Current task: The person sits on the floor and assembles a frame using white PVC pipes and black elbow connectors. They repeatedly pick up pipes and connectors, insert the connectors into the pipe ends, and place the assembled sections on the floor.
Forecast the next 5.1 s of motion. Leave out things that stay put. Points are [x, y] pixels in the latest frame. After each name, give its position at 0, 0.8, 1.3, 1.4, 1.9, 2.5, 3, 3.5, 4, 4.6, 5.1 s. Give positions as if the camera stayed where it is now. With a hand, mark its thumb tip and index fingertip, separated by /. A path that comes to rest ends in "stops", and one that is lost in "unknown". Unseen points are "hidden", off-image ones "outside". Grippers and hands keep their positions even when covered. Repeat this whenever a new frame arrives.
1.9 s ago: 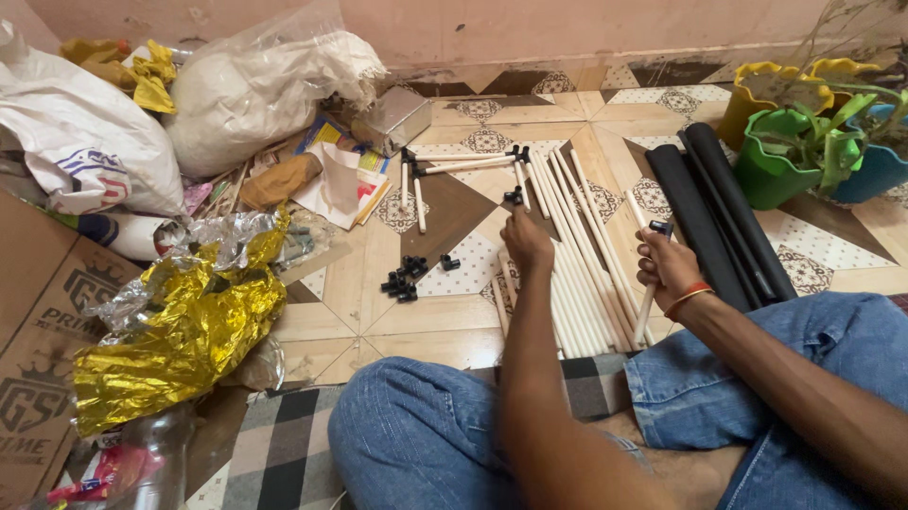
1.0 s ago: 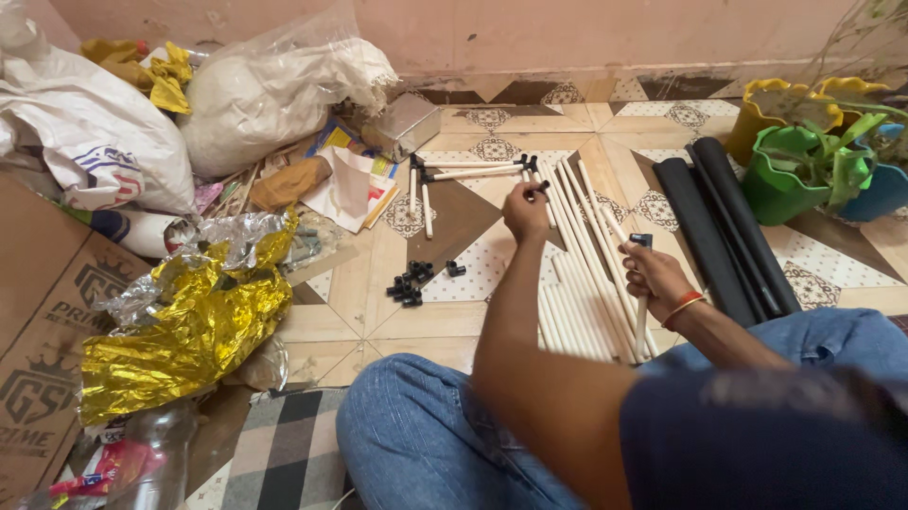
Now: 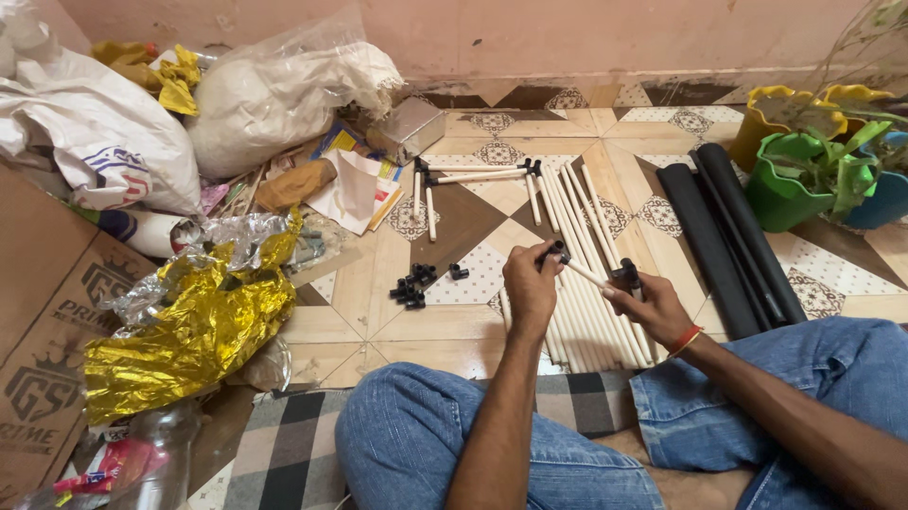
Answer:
white pipe with black connector attached: [640, 315] [621, 311] [634, 315] [633, 315] [638, 314] [630, 316] [607, 327] [617, 336] [654, 299] [639, 313] [645, 314]
black elbow connector: [555, 252] [546, 237] [558, 254] [566, 255] [580, 256] [570, 251] [558, 247] [572, 258] [519, 261] [544, 270] [535, 271]
short white PVC pipe: [593, 279] [574, 289] [571, 302] [575, 302] hidden hidden hidden [569, 327] [494, 331] [512, 342] [493, 325]
left hand: [555, 254]/[553, 239] [520, 234]/[558, 242] [548, 240]/[565, 263] [556, 238]/[574, 264] [565, 243]/[581, 255] [557, 238]/[566, 247] [544, 241]/[557, 254] [590, 266]/[584, 264] [520, 280]/[506, 275] [532, 295]/[534, 287] [528, 294]/[517, 282]
right hand: [610, 294]/[605, 292] [623, 264]/[601, 288] [650, 251]/[655, 289] [653, 252]/[655, 290] [661, 251]/[663, 288] [650, 251]/[651, 287] [600, 270]/[593, 289] [607, 270]/[578, 277] [662, 250]/[645, 257] [637, 262]/[624, 273] [638, 265]/[626, 275]

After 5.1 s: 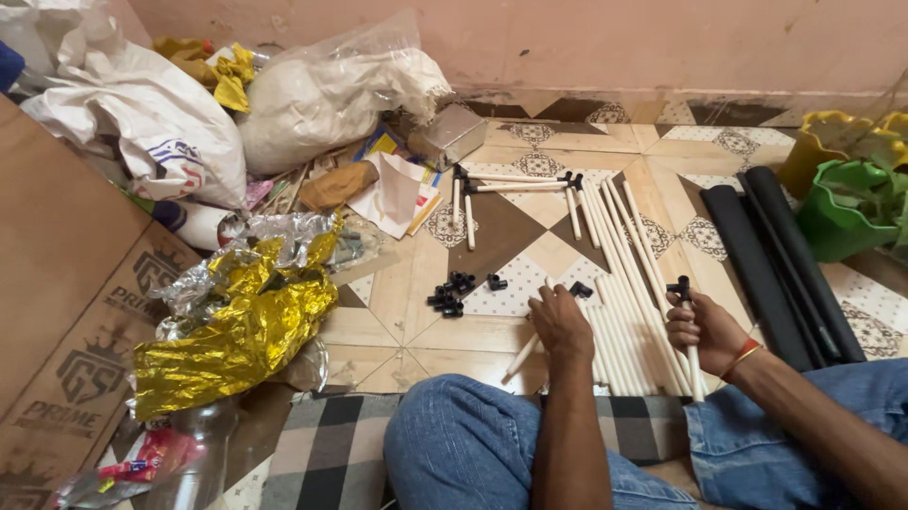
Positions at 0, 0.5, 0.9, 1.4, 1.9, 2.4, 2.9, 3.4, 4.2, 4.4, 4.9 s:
white pipe with black connector attached: [691, 343] [688, 338] [685, 337] [673, 353] [695, 329] [705, 321] [707, 322] [696, 322] [718, 322] [725, 325] [734, 332]
black elbow connector: [580, 290] [627, 271] [623, 254] [603, 250] [608, 265] [597, 266] [605, 273] [586, 266] [560, 261] stops
short white PVC pipe: [533, 341] [573, 305] [575, 303] hidden hidden hidden hidden hidden hidden hidden hidden
long white PVC pipe: hidden hidden hidden [628, 330] [698, 281] [692, 285] [695, 287] [665, 269] [647, 258] stops
left hand: [572, 314]/[561, 300] [609, 286]/[605, 281] [627, 264]/[612, 256] [634, 262]/[621, 250] [621, 265]/[601, 248] [607, 267]/[596, 259] [618, 269]/[599, 272] [595, 259]/[592, 272] [569, 250]/[566, 268] [573, 249]/[568, 266] [570, 247]/[560, 263]
right hand: [687, 292]/[674, 301] [687, 293]/[675, 300] [686, 288]/[673, 295] [632, 318]/[638, 327] [702, 272]/[696, 278] [728, 265]/[721, 288] [720, 262]/[719, 284] [747, 267]/[700, 289] [766, 255]/[731, 291] [766, 252]/[736, 290] [744, 261]/[739, 293]

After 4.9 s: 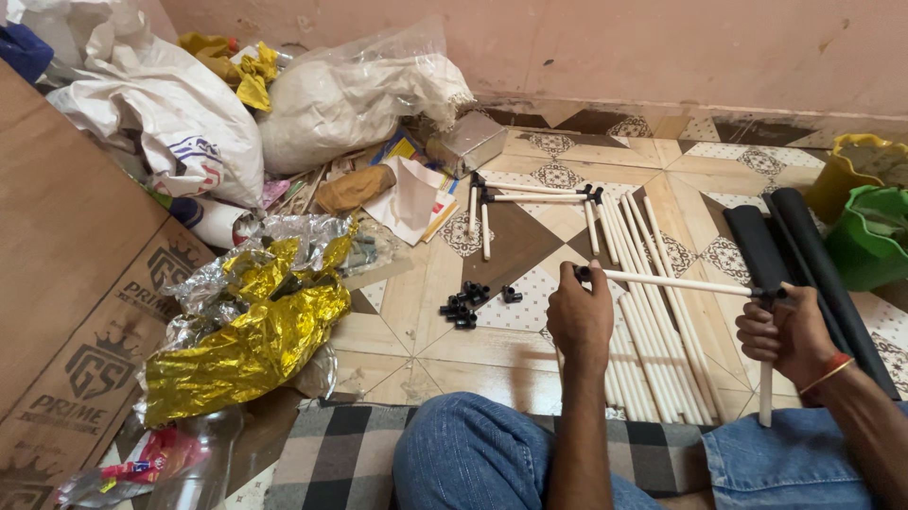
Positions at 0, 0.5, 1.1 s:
black elbow connector: [583, 273] [590, 275] [613, 286]
long white PVC pipe: [674, 282] [681, 285] [704, 289]
left hand: [596, 264]/[584, 279] [590, 260]/[596, 285] [599, 274]/[630, 288]
right hand: [781, 284]/[774, 318] [787, 287]/[777, 313] [802, 282]/[808, 319]

